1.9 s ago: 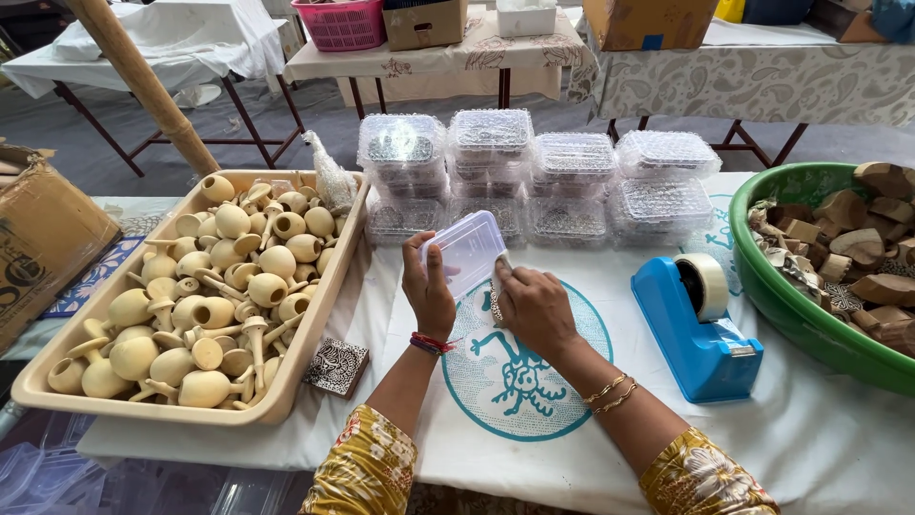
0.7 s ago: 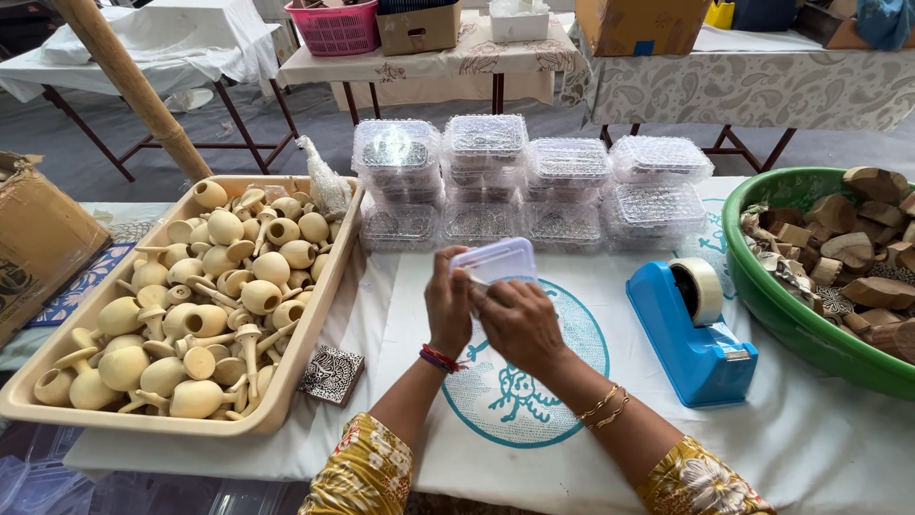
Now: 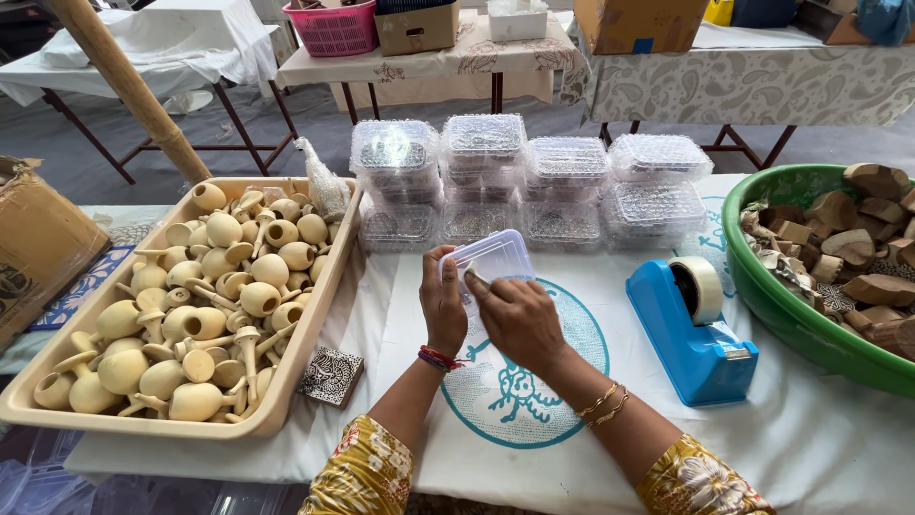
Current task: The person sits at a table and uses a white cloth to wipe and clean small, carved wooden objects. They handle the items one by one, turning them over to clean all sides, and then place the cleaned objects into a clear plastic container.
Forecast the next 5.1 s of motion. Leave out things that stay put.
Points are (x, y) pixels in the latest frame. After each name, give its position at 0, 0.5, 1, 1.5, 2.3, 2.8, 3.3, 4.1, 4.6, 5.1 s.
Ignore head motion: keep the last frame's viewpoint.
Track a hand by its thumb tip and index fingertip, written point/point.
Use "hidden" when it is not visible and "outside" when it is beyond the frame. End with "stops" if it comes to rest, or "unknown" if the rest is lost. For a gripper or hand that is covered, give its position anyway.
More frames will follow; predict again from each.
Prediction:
small clear plastic container: (488, 263) (482, 269) (489, 273) (470, 265) (464, 260) (468, 261) (484, 267) (495, 271) (464, 259) (496, 248)
small white cloth: (473, 275) (492, 266) (496, 254) (509, 257) (497, 265) (492, 263) (464, 293) (479, 270) (496, 266) (501, 257)
left hand: (447, 259)/(456, 252) (444, 260)/(456, 252) (451, 262)/(466, 255) (427, 257)/(441, 246) (421, 257)/(433, 245) (421, 259)/(435, 247) (441, 263)/(453, 255) (457, 266)/(469, 260) (427, 255)/(435, 244) (455, 267)/(463, 240)
right hand: (479, 300)/(469, 272) (499, 287)/(489, 259) (502, 280)/(489, 255) (510, 279)/(505, 250) (500, 287)/(494, 261) (498, 288)/(484, 264) (474, 311)/(459, 290) (491, 296)/(480, 267) (498, 297)/(499, 259) (492, 298)/(498, 254)

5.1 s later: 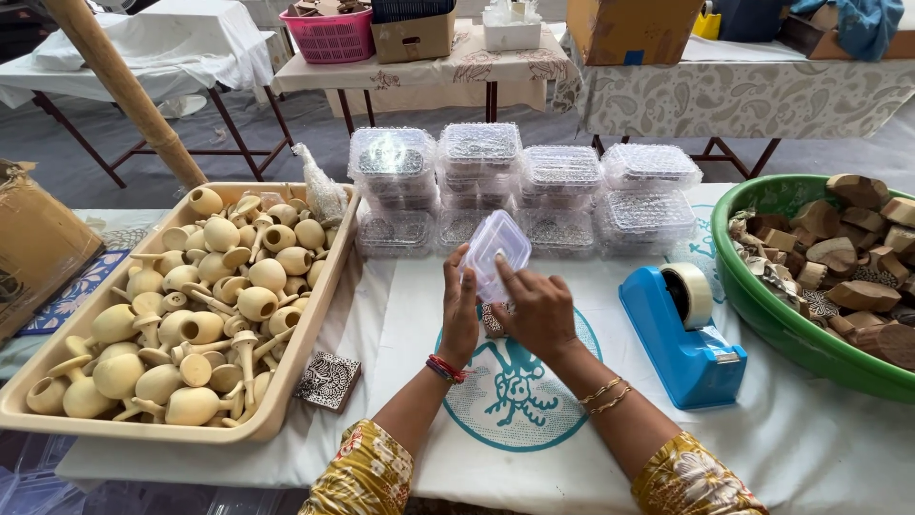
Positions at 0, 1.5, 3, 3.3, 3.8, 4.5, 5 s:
small white cloth: (500, 262) (485, 278) (515, 285) (488, 280) (480, 295) (506, 304) (523, 295)
left hand: (456, 271)/(464, 245) (498, 286)/(482, 258) (501, 285)/(483, 258) (499, 284)/(483, 258) (496, 285)/(488, 260) (505, 288)/(491, 261) (507, 293)/(492, 262)
right hand: (491, 302)/(497, 259) (496, 297)/(485, 268) (511, 293)/(501, 265) (498, 305)/(483, 277) (489, 316)/(470, 294) (499, 320)/(488, 283) (499, 303)/(526, 278)

